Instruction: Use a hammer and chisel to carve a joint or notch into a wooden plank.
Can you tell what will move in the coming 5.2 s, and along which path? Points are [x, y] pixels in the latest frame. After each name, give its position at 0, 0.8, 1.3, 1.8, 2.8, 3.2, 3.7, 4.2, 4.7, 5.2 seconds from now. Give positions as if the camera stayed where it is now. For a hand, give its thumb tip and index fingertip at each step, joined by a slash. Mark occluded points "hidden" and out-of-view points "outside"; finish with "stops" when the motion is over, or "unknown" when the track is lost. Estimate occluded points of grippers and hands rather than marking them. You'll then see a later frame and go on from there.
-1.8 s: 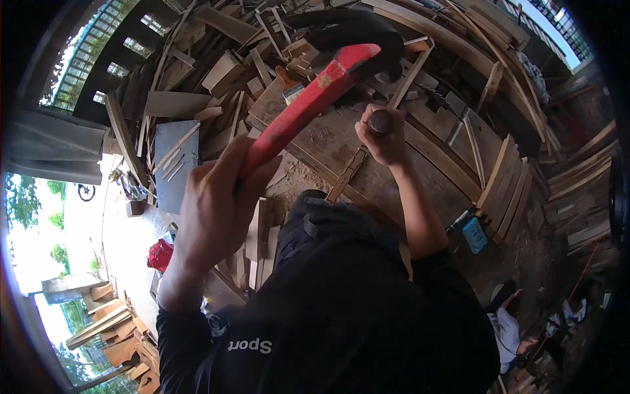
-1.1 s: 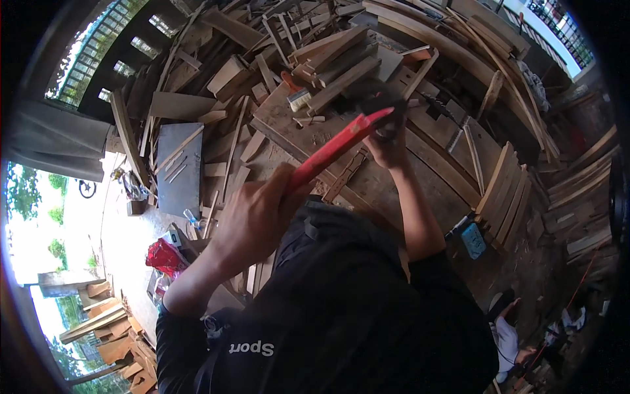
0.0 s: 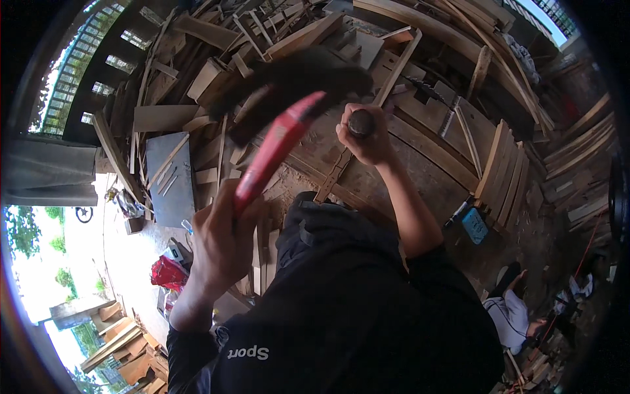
red-handled claw hammer: [276, 146] [303, 158] [279, 129] [322, 149] [310, 138] stops
wooden-handled chisel: [360, 125] [357, 130] [369, 140] [369, 149] [331, 153] [322, 144] [324, 144] [322, 149] [318, 143] [317, 146]
short grey-brown wooden plank: [325, 75] [325, 75] [325, 75] [325, 75] [338, 63] [372, 70] [397, 83] stops
bunch of curved wooden planks: [319, 47] [319, 47] [319, 47] [319, 47] [319, 47] [319, 47] [319, 47] [319, 44] [325, 45] [386, 115]
left hand: [258, 200]/[251, 191] [275, 201]/[266, 195] [275, 163]/[270, 167] [322, 157]/[314, 151] [324, 93]/[314, 80] [342, 84]/[346, 65] [370, 58]/[367, 39] [337, 57]/[326, 23] [330, 57]/[318, 33] [379, 123]/[403, 101]
right hand: [337, 125]/[351, 127] [330, 120]/[342, 126] [339, 142]/[350, 148] [345, 141]/[356, 151] [322, 146]/[336, 144] [323, 151]/[334, 141] [323, 150]/[333, 139] [321, 155]/[330, 143] stops

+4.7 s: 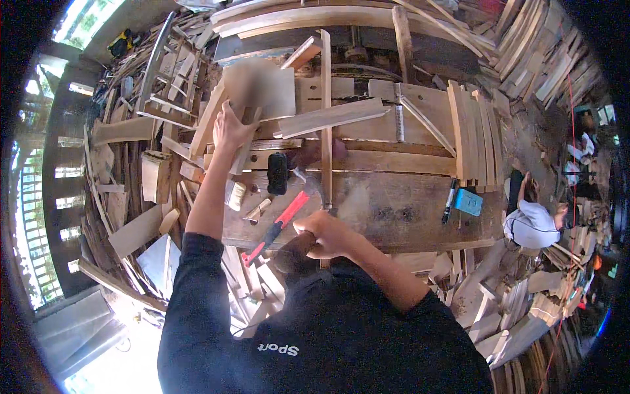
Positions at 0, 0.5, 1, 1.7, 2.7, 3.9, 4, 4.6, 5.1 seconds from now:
wooden-handled chisel: [302, 243] [302, 243] [306, 242] [309, 242] [316, 244] [363, 224] [358, 224] [360, 211] [393, 209]
bunch of curved wooden planks: [243, 110] [342, 150] [335, 142] stops
curved light-brown wooden plank: [208, 118] [208, 118] [208, 118] [208, 118] [224, 102] [331, 118] stops
black phone: [278, 173] hidden hidden [285, 124] [444, 129] stops
left hand: [255, 123]/[229, 103] [340, 168]/[352, 134] [336, 151]/[336, 114] [294, 139]/[279, 111] [220, 126]/[210, 121] [279, 239]/[258, 224] [279, 242]/[257, 229] [322, 242]/[307, 231] [334, 228]/[320, 214]
right hand: [304, 249]/[308, 235] [307, 249]/[310, 235] [309, 246]/[311, 233] [312, 251]/[314, 236] [305, 244]/[320, 235] [334, 233]/[346, 228] [337, 234]/[349, 228] [336, 223]/[347, 221] [372, 216]/[379, 212]

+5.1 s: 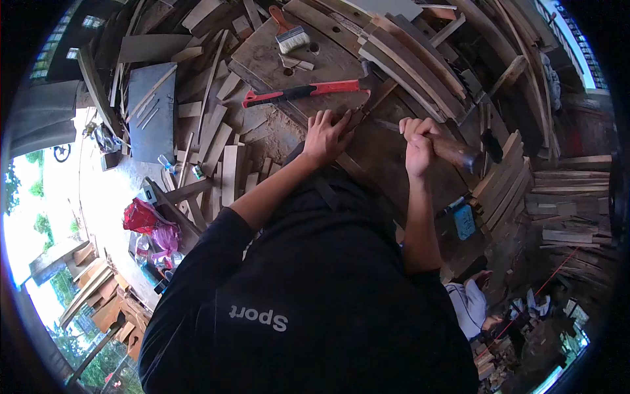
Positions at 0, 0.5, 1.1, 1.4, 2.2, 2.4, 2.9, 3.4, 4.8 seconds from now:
red-handled claw hammer: [313, 90] [313, 90] [313, 90] [313, 90] [313, 90] [313, 90] [315, 91] [329, 81] [327, 96]
wooden-handled chisel: [435, 144] [430, 135] [435, 137] [437, 138] [431, 134] [427, 136] [425, 135] [420, 133] [420, 117]
left hand: [350, 134]/[350, 111] [351, 134]/[350, 112] [350, 134]/[351, 111] [350, 135]/[351, 111] [351, 136]/[353, 111] [352, 135]/[352, 111] [308, 103]/[299, 79] [301, 105]/[289, 99] [288, 154]/[282, 149]
right hand: [414, 133]/[420, 138] [408, 125]/[414, 130] [413, 127]/[420, 133] [418, 128]/[423, 133] [408, 124]/[415, 128] [401, 122]/[408, 128] [401, 119]/[409, 130] [393, 117]/[400, 128] [401, 108]/[408, 118]

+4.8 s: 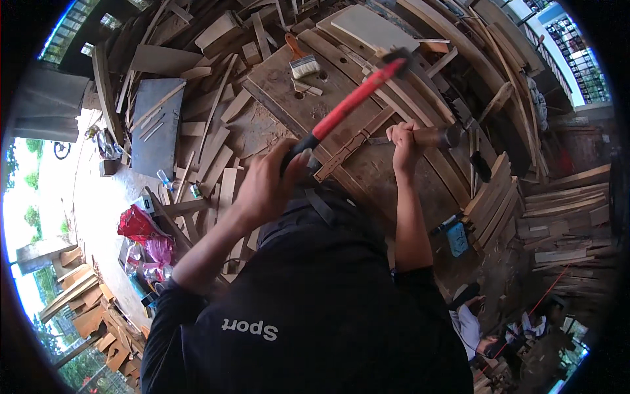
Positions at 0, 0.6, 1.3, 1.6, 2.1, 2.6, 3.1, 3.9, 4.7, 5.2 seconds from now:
red-handled claw hammer: [340, 112] [323, 129] [328, 131] [333, 128] stops
left hand: [305, 157]/[298, 155] [320, 168]/[310, 167] [321, 162]/[311, 162] [324, 158]/[314, 159] [321, 159]/[311, 159] [324, 165]/[314, 163] [323, 167]/[314, 162] stops
right hand: [399, 129]/[405, 137] [415, 126]/[418, 131] [420, 119]/[419, 120] [434, 130]/[438, 126] [402, 114]/[412, 111] [419, 107]/[423, 117] [415, 105]/[421, 113] [445, 129]/[445, 135] [447, 137]/[444, 144] [449, 139]/[447, 143]

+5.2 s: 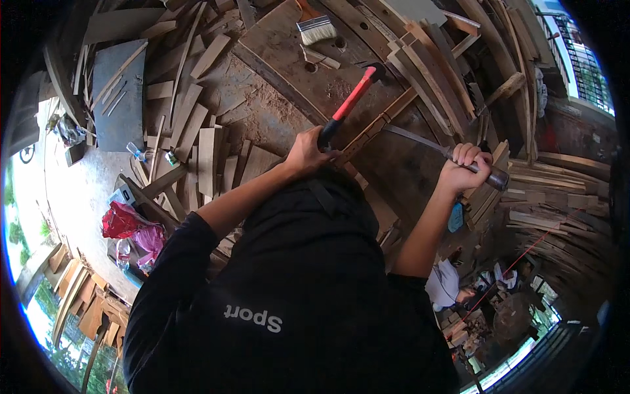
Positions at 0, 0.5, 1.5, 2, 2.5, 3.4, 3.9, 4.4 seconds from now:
right hand: [482, 156]/[479, 160] [482, 156]/[478, 160] [488, 143]/[482, 151] [478, 170]/[473, 171] [471, 173]/[470, 172] [474, 158]/[470, 161] [482, 155]/[477, 161] [475, 156]/[472, 160]

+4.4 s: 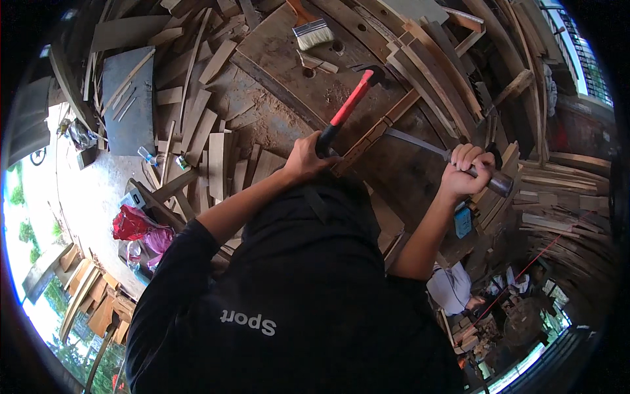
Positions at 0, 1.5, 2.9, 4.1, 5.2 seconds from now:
red-handled claw hammer: [346, 108] [382, 73] [395, 165] [398, 197] [391, 218]
wooden-handled chisel: [452, 157] [450, 135] [437, 119] [446, 129] [439, 160]
left hand: [339, 159]/[324, 145] [335, 159]/[323, 165] [333, 240]/[319, 228] [331, 243]/[312, 227] [315, 268]/[297, 247]
right hand: [479, 161]/[476, 164] [440, 118]/[440, 127] [419, 106]/[430, 102] [426, 116]/[429, 122] [445, 142]/[445, 150]

